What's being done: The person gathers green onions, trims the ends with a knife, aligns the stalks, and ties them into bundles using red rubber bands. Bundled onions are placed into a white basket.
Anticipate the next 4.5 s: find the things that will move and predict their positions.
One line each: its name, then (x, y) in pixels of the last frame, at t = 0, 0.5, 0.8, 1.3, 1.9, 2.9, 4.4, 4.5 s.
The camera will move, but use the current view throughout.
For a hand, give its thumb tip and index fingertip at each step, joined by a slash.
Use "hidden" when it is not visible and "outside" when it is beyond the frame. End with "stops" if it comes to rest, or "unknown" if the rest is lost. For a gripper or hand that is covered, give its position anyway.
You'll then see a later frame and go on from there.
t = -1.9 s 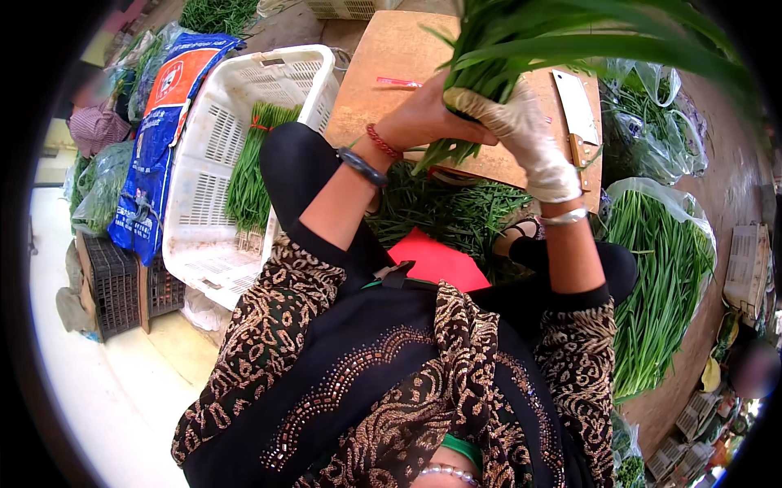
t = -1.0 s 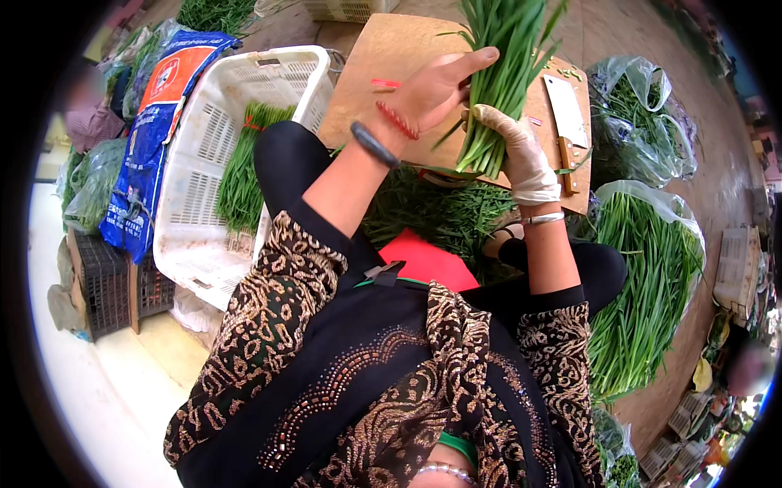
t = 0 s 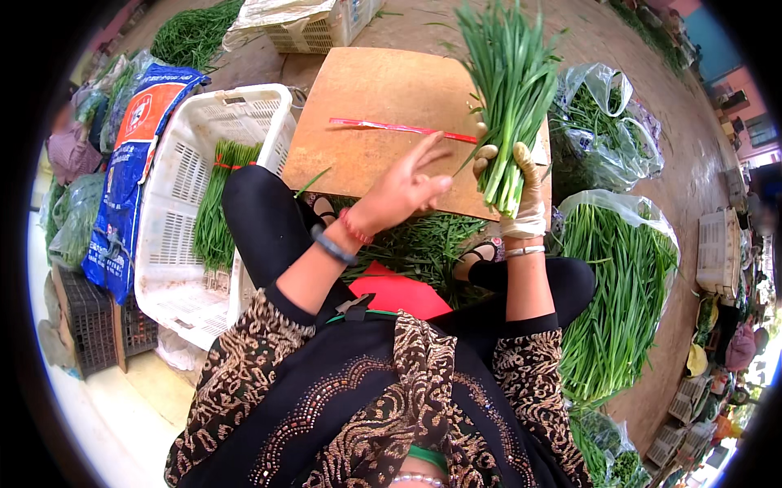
bunch of green onions: (511, 107) (515, 113) (523, 65) (423, 98) (429, 107) stops
left hand: (446, 190)/(446, 155) (355, 149)/(369, 145) (393, 173)/(400, 158) (416, 85)/(415, 101) (414, 104)/(404, 106) (387, 109)/(384, 106) (456, 149)/(469, 138) (456, 149)/(469, 138)
right hand: (523, 147)/(494, 121) (529, 149)/(503, 122) (515, 91)/(504, 96) (411, 132)/(454, 106) (447, 148)/(463, 130) (471, 149)/(479, 145) (460, 148)/(466, 160) (458, 146)/(463, 160)

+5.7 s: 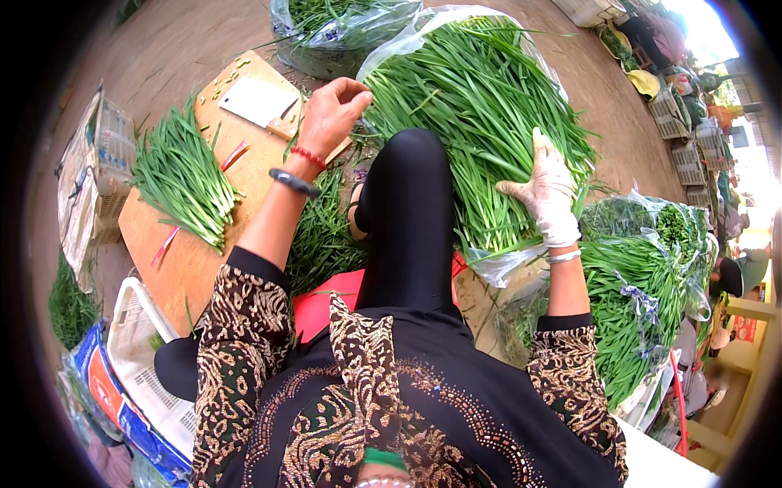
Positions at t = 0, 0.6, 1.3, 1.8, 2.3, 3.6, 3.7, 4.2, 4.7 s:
large clear plastic bag of green onions: (483, 122) (481, 134) (481, 129) (479, 127) (488, 119) (487, 106) (488, 105) (482, 120) (512, 130)
left hand: (368, 93)/(367, 92) (499, 240)/(495, 248) (414, 121)/(397, 108) (397, 128)/(400, 142) (400, 89)/(390, 110) (385, 113)/(383, 130) (383, 116)/(385, 127) (380, 113)/(383, 124) (422, 100)/(411, 98)
right hand: (502, 187)/(540, 129) (518, 171)/(549, 120) (531, 162)/(555, 116) (539, 158)/(559, 114) (541, 159)/(562, 116) (388, 97)/(398, 72) (393, 96)/(403, 68) (462, 77)/(458, 46) (535, 195)/(574, 146)

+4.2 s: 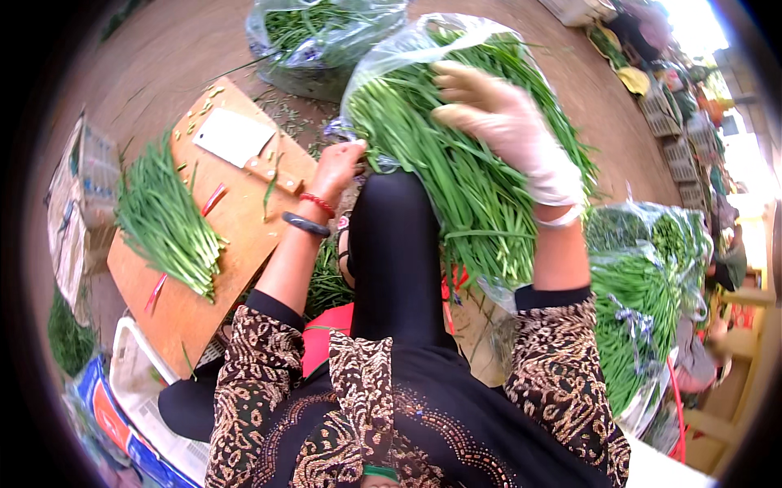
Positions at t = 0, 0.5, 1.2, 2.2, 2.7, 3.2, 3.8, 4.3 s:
bunch of green onions: hidden hidden (528, 169) (534, 152) (531, 147) (474, 109) (376, 69) (373, 209)
left hand: (362, 142)/(366, 153) (405, 137)/(393, 133) (536, 217)/(591, 165) (528, 177)/(545, 125) (547, 172)/(566, 88) (471, 71)/(471, 50) (310, 12)/outside (361, 281)/(367, 212)
right hand: (449, 109)/(444, 70) (528, 222)/(568, 169) (553, 213)/(560, 180) (563, 203)/(596, 161) (569, 155)/(572, 99) (528, 143)/(512, 128) (516, 187)/(452, 200) (500, 188)/(403, 158)

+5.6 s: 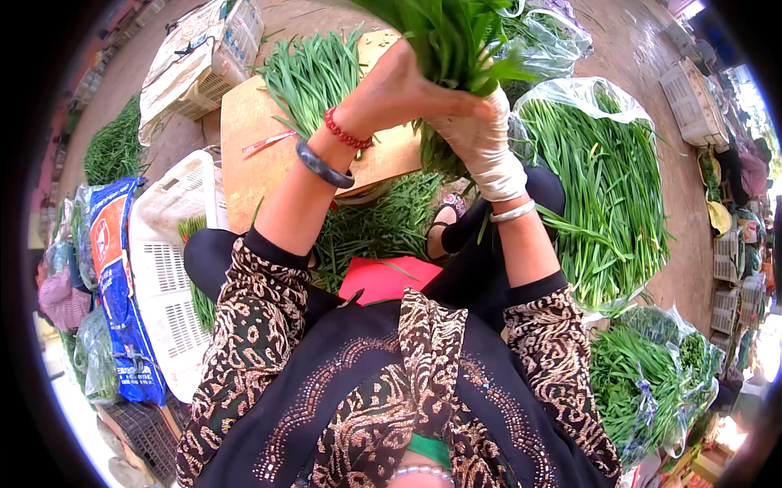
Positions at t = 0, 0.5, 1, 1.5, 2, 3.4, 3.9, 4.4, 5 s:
bunch of green onions: (455, 61) (283, 165) (221, 275) (201, 279) (230, 294) stops
left hand: (482, 113)/(478, 50) (213, 113)/(228, 76) (142, 282)/(137, 261) (140, 300)/(143, 290) (153, 325)/(156, 324) (161, 332)/(160, 326) (162, 326)/(166, 323) stops
right hand: (418, 97)/(449, 49) (320, 191)/(322, 95) (310, 264)/(272, 213) (269, 296)/(250, 301) (338, 257)/(324, 253) (238, 254)/(263, 249) (268, 263)/(274, 254) (248, 251)/(261, 227) (258, 181)/(256, 181)

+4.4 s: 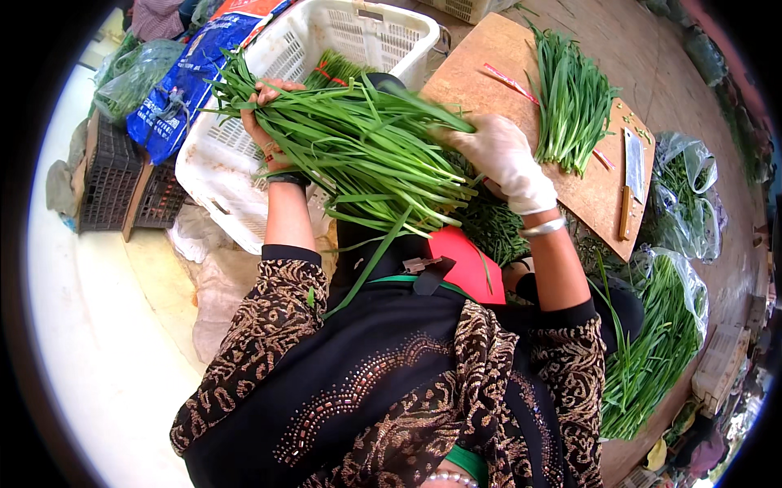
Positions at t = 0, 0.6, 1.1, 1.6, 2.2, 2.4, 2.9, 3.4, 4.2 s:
bunch of green onions: (354, 140) (355, 144) (359, 139) (348, 120) (341, 114) (348, 117) (364, 112) stops
left hand: (254, 95)/(258, 100) (257, 101)/(265, 98) (253, 103)/(258, 99) (256, 72)/(261, 70) (257, 71)/(265, 68) (260, 71)/(265, 69) (260, 78)/(272, 74) (259, 83)/(269, 79) (265, 94)/(281, 86)
right hand: (437, 134)/(455, 129) (519, 106)/(509, 102) (532, 149)/(526, 162) (456, 186)/(444, 133) (426, 193)/(416, 161) (437, 189)/(433, 183) (483, 264)/(487, 240) (436, 221)/(435, 216) (450, 142)/(434, 142)

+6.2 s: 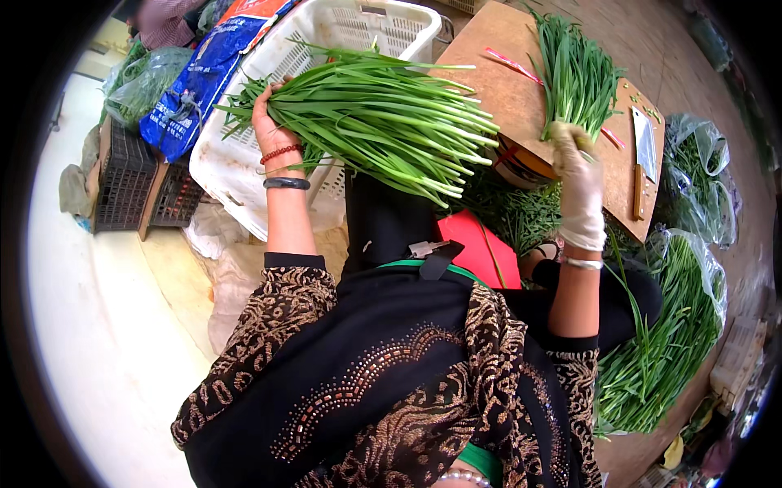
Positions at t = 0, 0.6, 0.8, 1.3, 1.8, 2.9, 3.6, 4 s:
bunch of green onions: (369, 116) (357, 114) (359, 110) (362, 109) (365, 109) (378, 102) stops
left hand: (266, 89)/(272, 88) (259, 82)/(268, 80) (263, 79)/(272, 77) (262, 79)/(269, 79) (263, 76)/(270, 73) (278, 87)/(287, 81) (274, 89)/(285, 82) (266, 86)/(280, 75)
right hand: (539, 128)/(535, 136) (444, 141)/(448, 124) (439, 141)/(445, 121) (440, 159)/(455, 155) (448, 148)/(459, 146) (450, 174)/(448, 166) (461, 118)/(467, 116) (478, 111)/(471, 108)

